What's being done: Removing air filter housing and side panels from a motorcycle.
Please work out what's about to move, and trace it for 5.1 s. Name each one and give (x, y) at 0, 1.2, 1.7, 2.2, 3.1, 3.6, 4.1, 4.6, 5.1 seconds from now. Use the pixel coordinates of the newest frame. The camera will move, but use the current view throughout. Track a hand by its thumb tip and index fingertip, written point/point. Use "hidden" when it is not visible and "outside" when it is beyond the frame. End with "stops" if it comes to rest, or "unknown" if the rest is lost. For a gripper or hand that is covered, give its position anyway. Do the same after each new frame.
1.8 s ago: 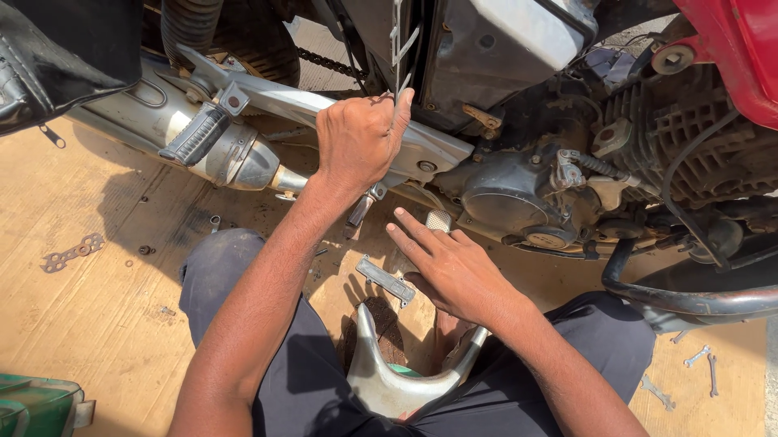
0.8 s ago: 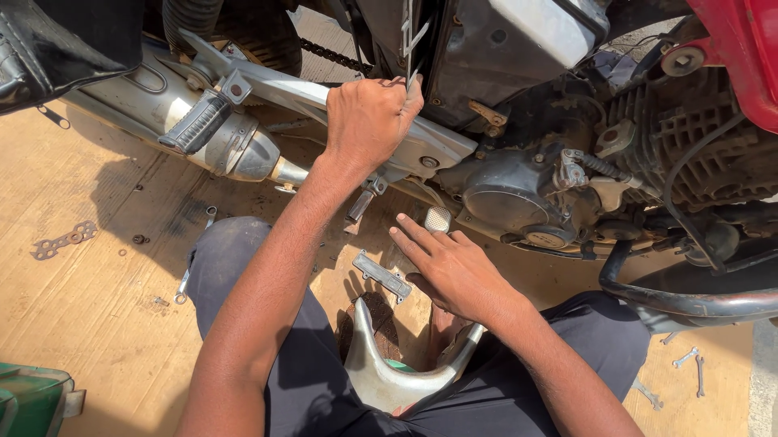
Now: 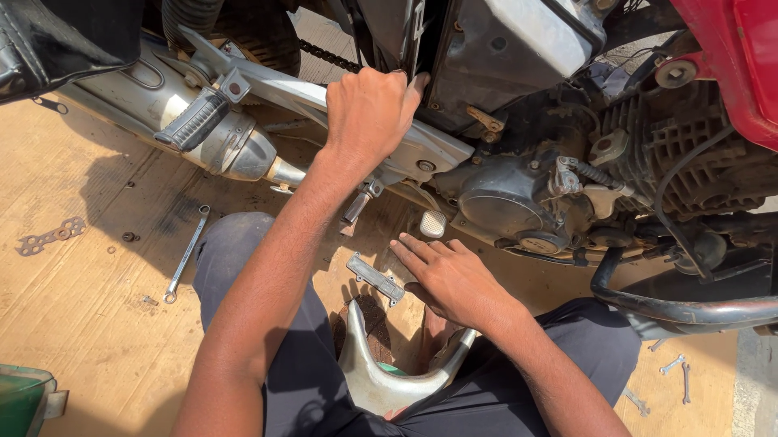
left hand: (416, 82)/(392, 99) (420, 69)/(386, 90) (432, 59)/(431, 16) (422, 58)/(429, 11) (407, 74)/(443, 35) unknown
right hand: (413, 292)/(397, 239) (412, 296)/(393, 245) (423, 301)/(392, 247) (418, 303)/(392, 249) (419, 304)/(391, 254) (417, 311)/(396, 260) (397, 303)/(390, 272) (384, 304)/(390, 268) (367, 298)/(379, 281)

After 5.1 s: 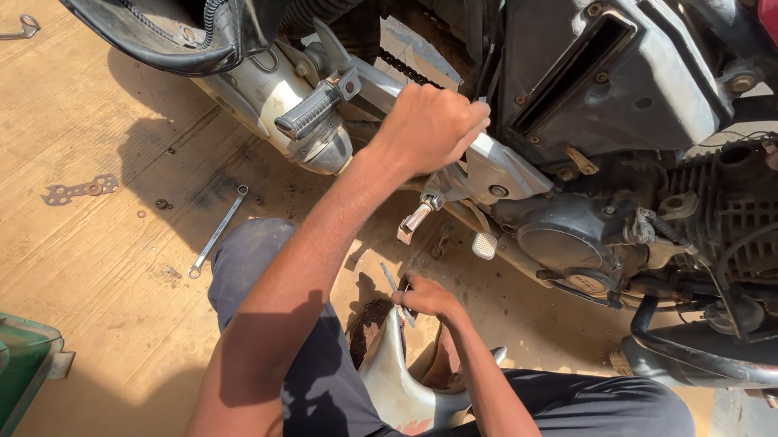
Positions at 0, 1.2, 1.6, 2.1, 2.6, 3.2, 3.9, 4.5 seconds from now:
grey plastic air filter cover: (397, 293) (541, 119) (541, 90) (538, 97) (540, 95) (535, 93) (491, 79) (488, 89)
left hand: (470, 124)/(458, 125) (538, 148)/(521, 131) (527, 115)/(515, 120) (539, 134)/(525, 106) (521, 125)/(524, 97) (552, 117)/(506, 126) (502, 90)/(469, 108) (497, 99)/(461, 116)
right hand: (399, 299)/(408, 283) (511, 163)/(534, 139) (527, 116)/(535, 97) (538, 102)/(532, 89) (555, 114)/(545, 94) (499, 193)/(495, 180) (512, 232)/(514, 211) (493, 254)/(499, 222)

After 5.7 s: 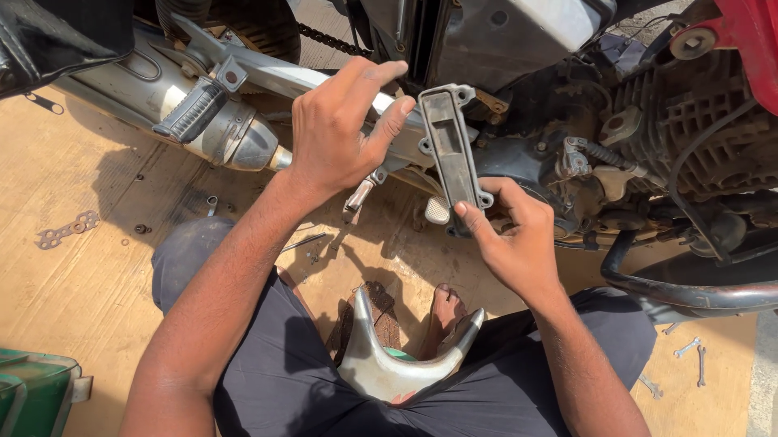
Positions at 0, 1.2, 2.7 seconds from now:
grey plastic air filter cover: (452, 148) (475, 172) (445, 142)
left hand: (409, 104)/(401, 77) (408, 95)/(411, 12) (376, 77)/(402, 2)
right hand: (456, 211)/(467, 192) (495, 193)/(504, 178) (454, 181)/(470, 151)

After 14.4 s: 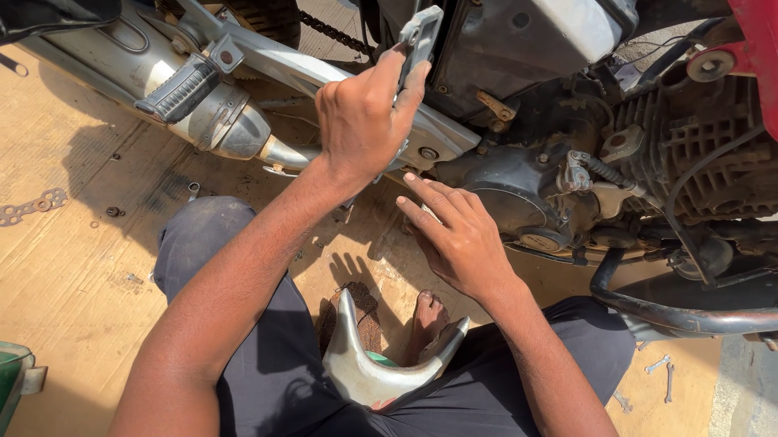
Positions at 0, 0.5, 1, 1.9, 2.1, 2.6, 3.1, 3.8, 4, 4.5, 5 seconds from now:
grey plastic air filter cover: (417, 49) (437, 52) (466, 71) (461, 36) (457, 35) (436, 31) (434, 77) (467, 114) (461, 112) (459, 118) (458, 112)
left hand: (423, 70)/(404, 75) (439, 82)/(423, 57) (457, 107)/(441, 75) (461, 66)/(443, 47) (459, 62)/(437, 71) (447, 44)/(425, 46) (438, 39)/(422, 52) (475, 102)/(459, 91) (465, 97)/(442, 88) (465, 107)/(448, 81) (469, 123)/(449, 80)
right hand: (422, 231)/(401, 199) (416, 239)/(399, 207) (407, 245)/(390, 215) (401, 261)/(377, 229) (402, 260)/(379, 229) (415, 235)/(409, 179) (413, 221)/(463, 141) (447, 184)/(450, 182) (457, 182)/(465, 182) (448, 189)/(462, 183) (442, 188)/(460, 176)

